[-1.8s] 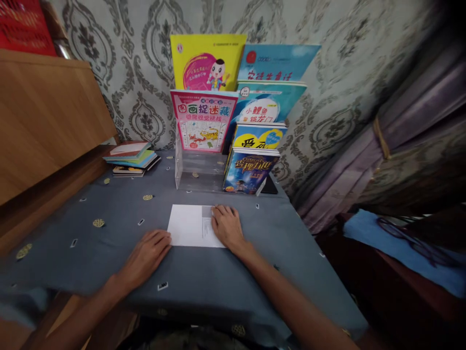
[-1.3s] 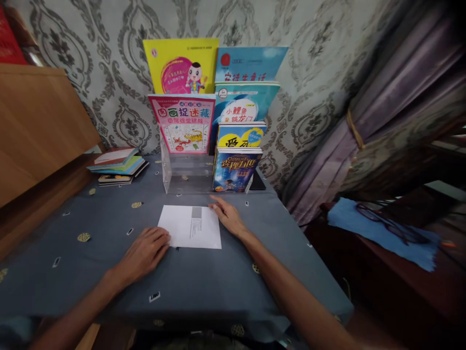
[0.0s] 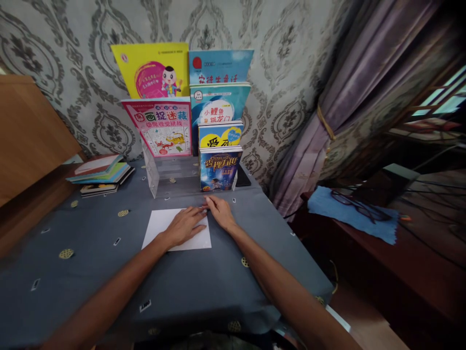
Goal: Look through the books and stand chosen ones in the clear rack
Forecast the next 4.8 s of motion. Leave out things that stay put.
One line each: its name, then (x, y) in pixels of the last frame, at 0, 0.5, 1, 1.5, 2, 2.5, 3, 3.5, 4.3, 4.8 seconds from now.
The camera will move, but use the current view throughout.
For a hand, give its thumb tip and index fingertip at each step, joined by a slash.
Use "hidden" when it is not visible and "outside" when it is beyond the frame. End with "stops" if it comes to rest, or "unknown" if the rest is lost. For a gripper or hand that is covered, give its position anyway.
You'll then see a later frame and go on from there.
left hand: (205, 226)/(207, 214) (205, 235)/(210, 230) (206, 241)/(212, 242) (206, 241)/(212, 242) (205, 241)/(212, 241) (205, 241)/(213, 241) (204, 242)/(213, 241) (204, 244)/(212, 242) (188, 225)/(192, 219) (162, 215)/(164, 216)

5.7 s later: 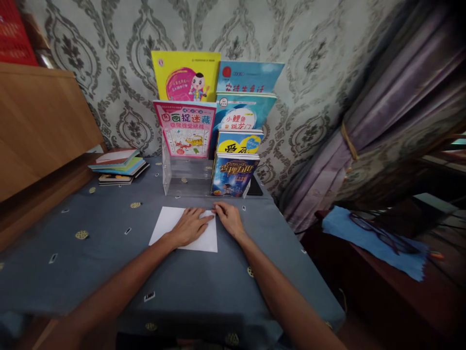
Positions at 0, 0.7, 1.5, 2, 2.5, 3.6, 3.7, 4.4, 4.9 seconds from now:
white booklet with grey stripe: (186, 228) (186, 229) (188, 233) (181, 225) (181, 224) (177, 222) stops
left hand: (206, 224)/(214, 217) (161, 221)/(168, 215) (160, 253)/(165, 232) (161, 228)/(164, 221) (208, 226)/(211, 218) (175, 252)/(187, 247) (166, 251)/(178, 245) (155, 241)/(162, 223) (151, 237)/(171, 223)
right hand: (216, 206)/(210, 205) (215, 208)/(210, 206) (213, 210)/(208, 209) (206, 215)/(200, 210) (213, 207)/(206, 201) (199, 230)/(199, 213) (199, 230)/(199, 214) (186, 245)/(186, 225) (187, 247)/(187, 225)

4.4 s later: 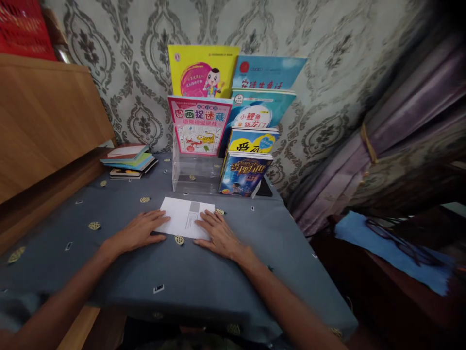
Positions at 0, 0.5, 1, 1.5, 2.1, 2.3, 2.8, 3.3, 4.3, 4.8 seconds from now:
white booklet with grey stripe: (186, 219) (185, 218) (187, 214) (185, 204) (196, 197) (198, 197) (195, 205) (192, 208) (195, 144) (199, 111)
left hand: (164, 236)/(170, 219) (160, 232)/(179, 219) (169, 220)/(172, 213) (169, 206)/(171, 206) (174, 201)/(174, 198) (176, 206)/(176, 203) (171, 197)/(170, 199) (181, 197)/(184, 194) (169, 145)/(167, 148) (177, 113)/(175, 118)
right hand: (194, 242)/(194, 222) (195, 244)/(195, 222) (198, 229)/(192, 226) (208, 214)/(208, 224) (215, 209)/(211, 206) (213, 210)/(210, 206) (214, 214)/(211, 215) (210, 215)/(208, 217) (213, 156)/(214, 163) (225, 117)/(224, 125)

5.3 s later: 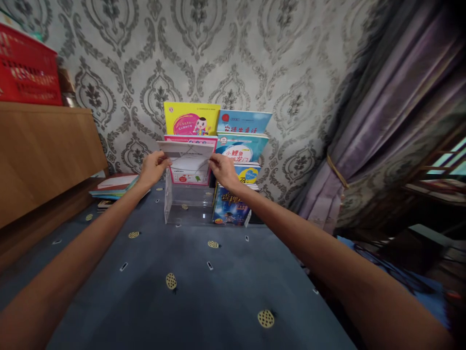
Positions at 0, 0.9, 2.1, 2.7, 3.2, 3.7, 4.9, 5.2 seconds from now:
white booklet with grey stripe: (188, 157) (191, 166) stops
reddish-brown and white book: (116, 182) (116, 182) (116, 182) (116, 182) (120, 181) hidden (118, 217) (138, 256)
left hand: (170, 160)/(170, 160) (173, 168)/(173, 168) (171, 163)/(169, 161) (143, 199)/(144, 199) (130, 191)/(125, 183) unknown

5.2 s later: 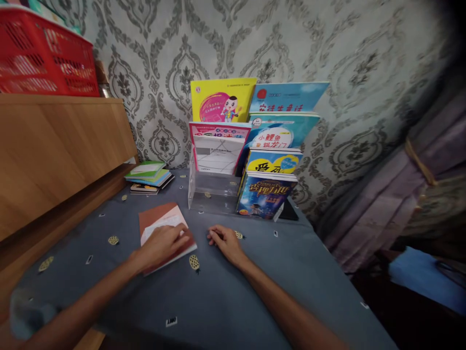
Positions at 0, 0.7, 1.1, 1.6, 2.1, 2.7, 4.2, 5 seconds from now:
reddish-brown and white book: (165, 236) (189, 247) (206, 249) (205, 245) (205, 248) stops
left hand: (182, 232)/(183, 231) (170, 229)/(165, 226) (180, 235)/(178, 236) (183, 228)/(186, 218) (181, 228)/(186, 220) (157, 265)/(169, 258) (235, 239)/(240, 234) (233, 291)/(241, 284)
right hand: (209, 231)/(207, 234) (218, 228)/(214, 228) (210, 238)/(207, 238) (210, 239)/(205, 235) (210, 238)/(206, 234) (210, 239)/(205, 233) (249, 228)/(243, 222) (244, 234)/(237, 228)

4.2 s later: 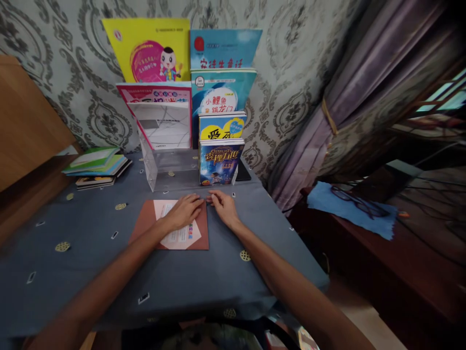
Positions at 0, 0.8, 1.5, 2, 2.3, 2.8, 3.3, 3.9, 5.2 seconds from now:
reddish-brown and white book: (173, 225) (171, 223) (169, 218) (169, 219) (168, 219) (167, 219) (169, 219) (169, 215) (156, 209)
left hand: (199, 208)/(204, 202) (198, 251)/(206, 243) (188, 240)/(198, 233) (147, 254)/(163, 245) (142, 255)/(154, 243) (145, 252)/(156, 241) (169, 244)/(167, 228) (167, 234)/(166, 232) (132, 208)/(127, 223)
right hand: (211, 195)/(205, 192) (207, 201)/(201, 198) (196, 213)/(189, 213) (194, 222)/(188, 220) (164, 253)/(156, 239) (190, 253)/(179, 234) (198, 246)/(189, 233) (197, 234)/(189, 228) (189, 202)/(191, 196)

